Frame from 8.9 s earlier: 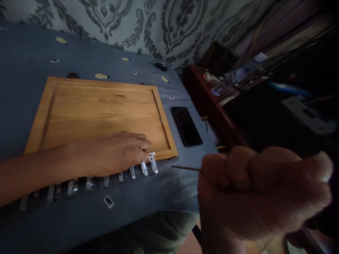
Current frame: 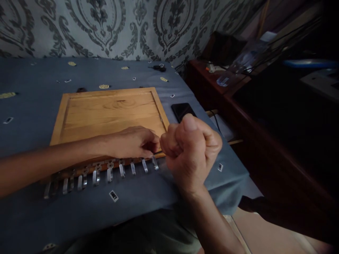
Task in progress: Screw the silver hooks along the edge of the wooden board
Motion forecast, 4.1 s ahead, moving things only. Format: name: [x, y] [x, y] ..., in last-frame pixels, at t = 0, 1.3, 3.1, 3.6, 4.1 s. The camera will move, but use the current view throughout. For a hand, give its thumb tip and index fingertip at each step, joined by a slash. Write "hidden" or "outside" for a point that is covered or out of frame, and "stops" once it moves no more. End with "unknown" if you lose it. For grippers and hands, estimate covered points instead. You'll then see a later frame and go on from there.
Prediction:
yellow and black screwdriver: [159, 152] [160, 151] [162, 153] [167, 159] [172, 162]
right hand: [181, 115]/[174, 153] [182, 116]/[178, 155] [184, 115]/[180, 156] [190, 113]/[187, 150] [191, 117]/[187, 151]

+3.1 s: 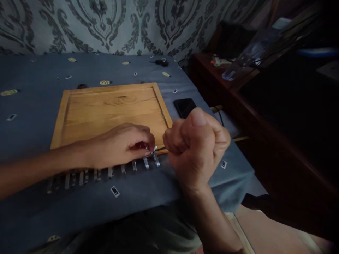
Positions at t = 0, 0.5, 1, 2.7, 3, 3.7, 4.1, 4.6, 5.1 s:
yellow and black screwdriver: [163, 149] [168, 155] [173, 159] [166, 179] [186, 197] [176, 159] [171, 156] [163, 163] [171, 173]
right hand: [186, 107]/[182, 152] [192, 105]/[189, 146] [194, 109]/[189, 147] [220, 209]/[200, 222] outside [226, 124]/[216, 168] [211, 120]/[208, 160] unknown

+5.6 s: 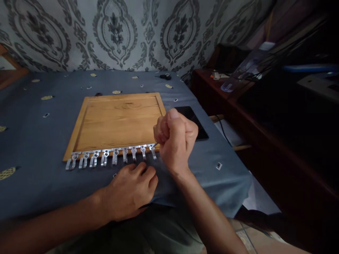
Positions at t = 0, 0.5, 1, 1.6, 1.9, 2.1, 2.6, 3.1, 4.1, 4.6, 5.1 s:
yellow and black screwdriver: [156, 145] [153, 145] [152, 146] [150, 143] [152, 140] [153, 138] stops
left hand: [142, 183]/[150, 180] [138, 183]/[145, 177] [148, 180]/[152, 176] [144, 192]/[154, 186] [136, 146]/[142, 155] [142, 141]/[145, 145] [151, 143]/[150, 145] [151, 146]/[151, 147] [149, 144]/[149, 144] [151, 145]/[148, 145] [152, 146]/[150, 145]
right hand: [164, 107]/[170, 141] [162, 104]/[172, 140] [161, 110]/[169, 141] [160, 110]/[171, 141] [165, 109]/[174, 141] [170, 112]/[173, 143] [173, 106]/[177, 142] [172, 109]/[177, 142] [173, 109]/[178, 142] [175, 110]/[175, 144] [170, 109]/[177, 142]

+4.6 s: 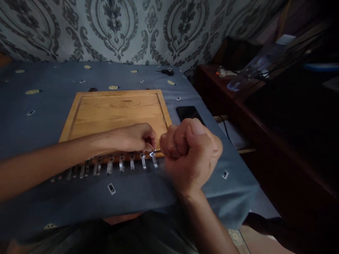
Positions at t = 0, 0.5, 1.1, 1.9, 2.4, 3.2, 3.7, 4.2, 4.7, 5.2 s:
yellow and black screwdriver: [159, 151] [158, 152] [156, 151] [150, 148] [155, 148] [134, 145] [149, 125] [150, 132] stops
left hand: [150, 152]/[147, 152] [152, 153]/[149, 152] [143, 149]/[150, 155] [139, 149]/[143, 159] [139, 149]/[143, 160] unknown
right hand: [186, 119]/[184, 161] [181, 117]/[187, 160] [173, 119]/[188, 159] [171, 111]/[184, 157] [181, 113]/[199, 155] [145, 114]/[166, 152] [164, 98]/[149, 124] [143, 132]/[159, 124] [159, 125]/[156, 111] [151, 132]/[153, 108]

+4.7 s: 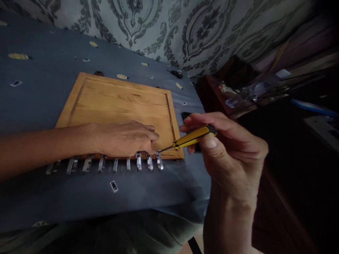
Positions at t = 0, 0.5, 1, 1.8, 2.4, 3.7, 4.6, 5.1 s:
right hand: [198, 135]/[197, 119] [190, 141]/[194, 115] [184, 142]/[189, 121] [173, 147]/[177, 141] [176, 143]/[185, 141] [188, 147]/[190, 126] [174, 144]/[187, 133] [174, 150]/[184, 134]

